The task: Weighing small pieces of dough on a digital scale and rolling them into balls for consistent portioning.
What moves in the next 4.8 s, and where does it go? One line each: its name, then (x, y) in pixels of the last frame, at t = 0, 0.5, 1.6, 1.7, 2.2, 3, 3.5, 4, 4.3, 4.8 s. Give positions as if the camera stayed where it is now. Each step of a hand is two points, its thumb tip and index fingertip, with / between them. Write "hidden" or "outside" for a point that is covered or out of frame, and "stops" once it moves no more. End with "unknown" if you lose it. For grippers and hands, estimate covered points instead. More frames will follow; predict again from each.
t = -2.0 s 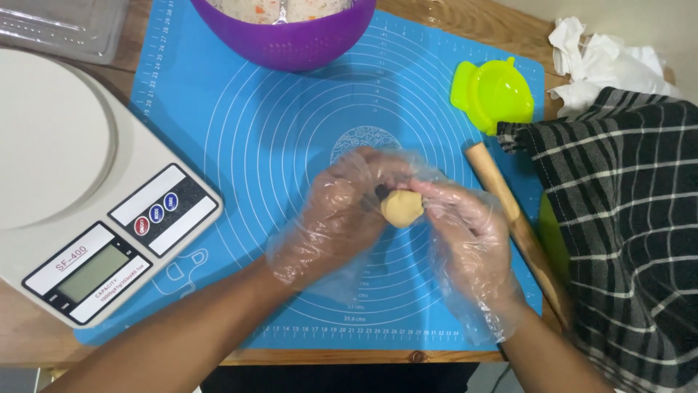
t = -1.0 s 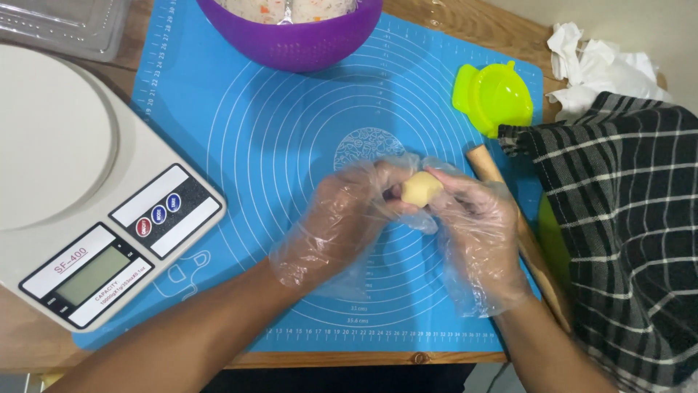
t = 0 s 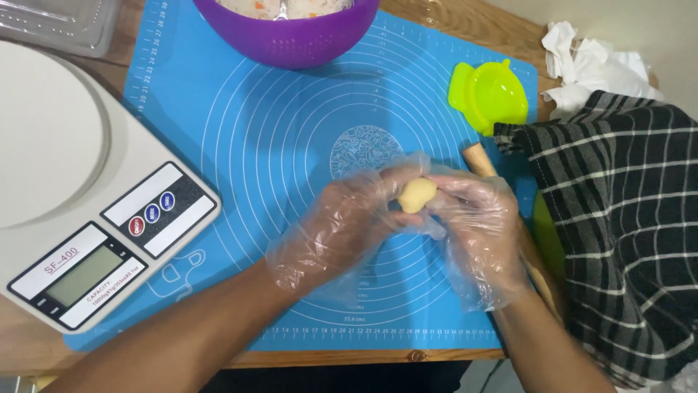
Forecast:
small pale yellow dough ball: (417, 195) (405, 193) (422, 187) (418, 188) (417, 189) (404, 182) (415, 187) (415, 173) (403, 187) (413, 175)
left hand: (421, 226)/(423, 165) (418, 201)/(422, 182) (416, 210)/(424, 163) (415, 206)/(424, 169) (404, 196)/(419, 170) (404, 182)/(402, 175) (404, 189)/(411, 159) (418, 190)/(415, 188) (417, 191)/(409, 170) (421, 193)/(416, 164)
right hand: (423, 200)/(422, 180) (422, 196)/(419, 176) (415, 202)/(420, 178) (420, 199)/(427, 179) (424, 194)/(432, 181) (410, 189)/(416, 167) (424, 196)/(427, 166) (419, 194)/(421, 165) (404, 198)/(418, 159) (391, 194)/(414, 151)

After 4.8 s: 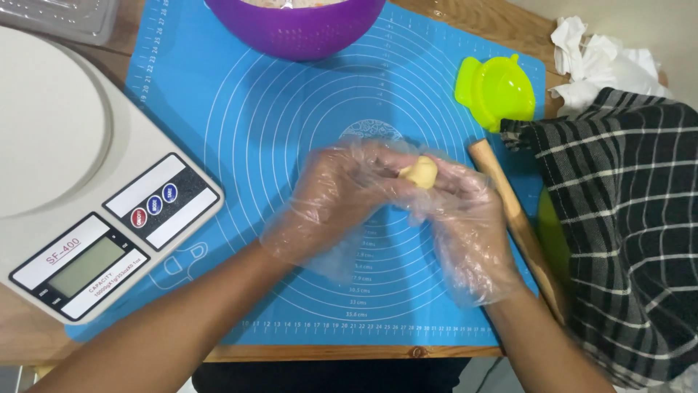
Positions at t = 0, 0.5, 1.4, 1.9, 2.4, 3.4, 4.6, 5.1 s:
small pale yellow dough ball: (421, 172) (412, 180) (412, 174) (406, 178) (420, 174) (406, 182) (405, 186) (424, 171)
left hand: (429, 191)/(425, 161) (410, 165)/(413, 155) (419, 157)/(406, 167) (406, 167)/(400, 177) (433, 176)/(428, 156) (408, 161)/(407, 164) (404, 160)/(406, 154) (419, 176)/(418, 152)
right hand: (398, 191)/(421, 148) (388, 207)/(414, 162) (406, 196)/(441, 155) (400, 199)/(424, 169) (410, 187)/(432, 159) (395, 200)/(422, 168) (394, 204)/(420, 167) (417, 187)/(426, 155)

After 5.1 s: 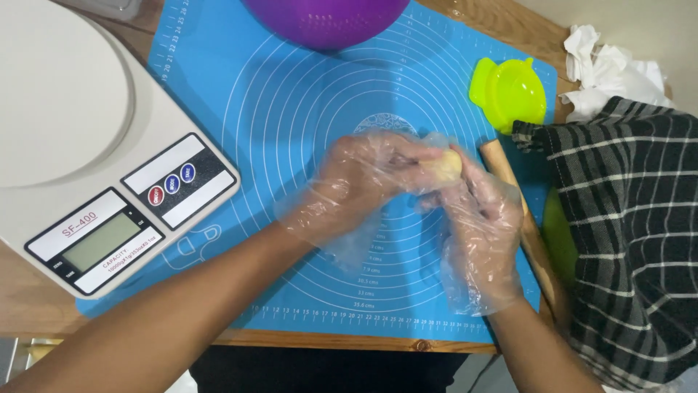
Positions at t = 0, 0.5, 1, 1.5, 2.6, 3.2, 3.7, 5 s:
small pale yellow dough ball: (445, 167) (432, 172) (436, 175) (441, 164) (432, 178) (426, 174) (442, 171) (436, 173)
left hand: (443, 171)/(441, 148) (431, 162)/(421, 150) (438, 165)/(435, 152) (435, 167)/(440, 153) (417, 173)/(422, 166) (424, 165)/(421, 166) (446, 172)/(443, 152) (439, 167)/(431, 169)
right hand: (435, 183)/(445, 152) (424, 189)/(434, 160) (422, 185)/(424, 168) (434, 178)/(441, 166) (425, 188)/(436, 159) (414, 195)/(438, 156) (423, 183)/(446, 152) (419, 185)/(422, 177)

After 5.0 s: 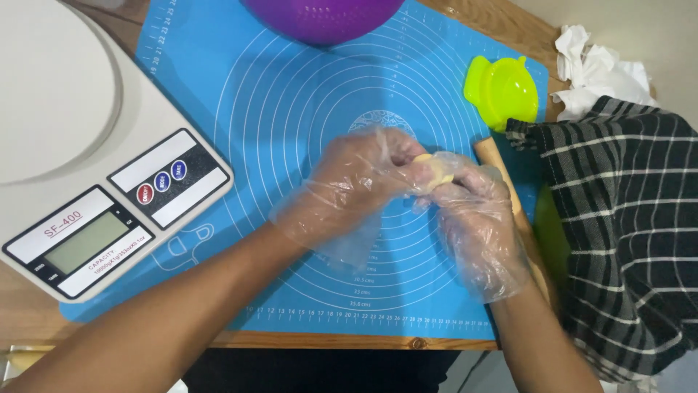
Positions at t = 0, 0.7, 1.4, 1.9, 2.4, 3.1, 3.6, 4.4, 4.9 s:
small pale yellow dough ball: (433, 171) (425, 173) (402, 194) (396, 186) (400, 190) (438, 172) (458, 155) (434, 169) (439, 164)
left hand: (437, 165)/(428, 167) (422, 166)/(420, 147) (411, 196)/(407, 192) (401, 136)/(398, 149) (404, 157)/(403, 158) (419, 163)/(436, 153) (421, 164)/(424, 145) (419, 169)/(415, 153) (493, 140)/(457, 159)
right hand: (416, 183)/(418, 175) (427, 186)/(443, 160) (437, 179)/(439, 162) (406, 193)/(404, 182) (391, 209)/(408, 177) (431, 190)/(454, 163) (450, 175)/(470, 147) (422, 191)/(447, 161) (453, 167)/(462, 150)

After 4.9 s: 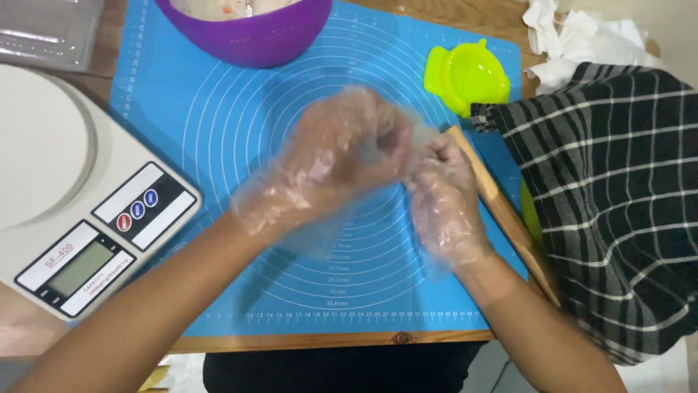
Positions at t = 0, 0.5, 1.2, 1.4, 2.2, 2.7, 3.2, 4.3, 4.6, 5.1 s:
small pale yellow dough ball: (383, 162) (390, 155) (393, 152) (387, 154) (387, 165) (372, 165) (379, 167) stops
left hand: (414, 132)/(381, 156) (492, 31)/(453, 70) (374, 114)/(387, 108) (379, 173)/(389, 131) (364, 171)/(382, 154) (363, 159)/(370, 163) (370, 169)/(378, 155) (369, 163)/(375, 142) (375, 183)/(377, 140) (362, 165)/(370, 146)
right hand: (406, 162)/(414, 144) (378, 165)/(396, 142) (406, 163)/(405, 133) (388, 174)/(402, 135) (405, 163)/(393, 151) (385, 173)/(373, 163) (386, 167)/(392, 151) (370, 168)/(372, 155) (384, 173)/(384, 162) (380, 171)/(385, 163)

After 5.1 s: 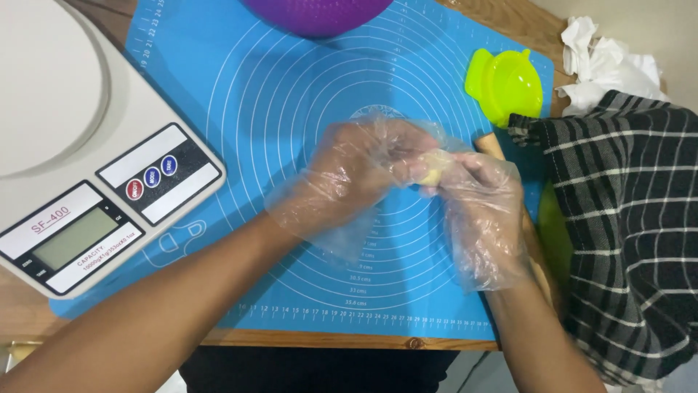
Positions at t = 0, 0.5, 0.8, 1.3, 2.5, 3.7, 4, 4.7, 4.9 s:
small pale yellow dough ball: (433, 168) (434, 149) (431, 148) (438, 172) (432, 184) (437, 163) (438, 173) (427, 166) (428, 166)
left hand: (429, 163)/(436, 145) (428, 164)/(436, 127) (423, 160)/(431, 124) (430, 173)/(437, 164) (423, 178)/(425, 184) (433, 165)/(442, 147) (427, 159)/(425, 160) (418, 142)/(420, 146) (418, 149)/(423, 136)
right hand: (430, 170)/(437, 163) (442, 168)/(459, 159) (447, 162)/(454, 142) (411, 182)/(456, 154) (404, 183)/(437, 150) (399, 202)/(456, 147) (416, 204)/(462, 159) (408, 192)/(448, 149) (412, 191)/(449, 144)

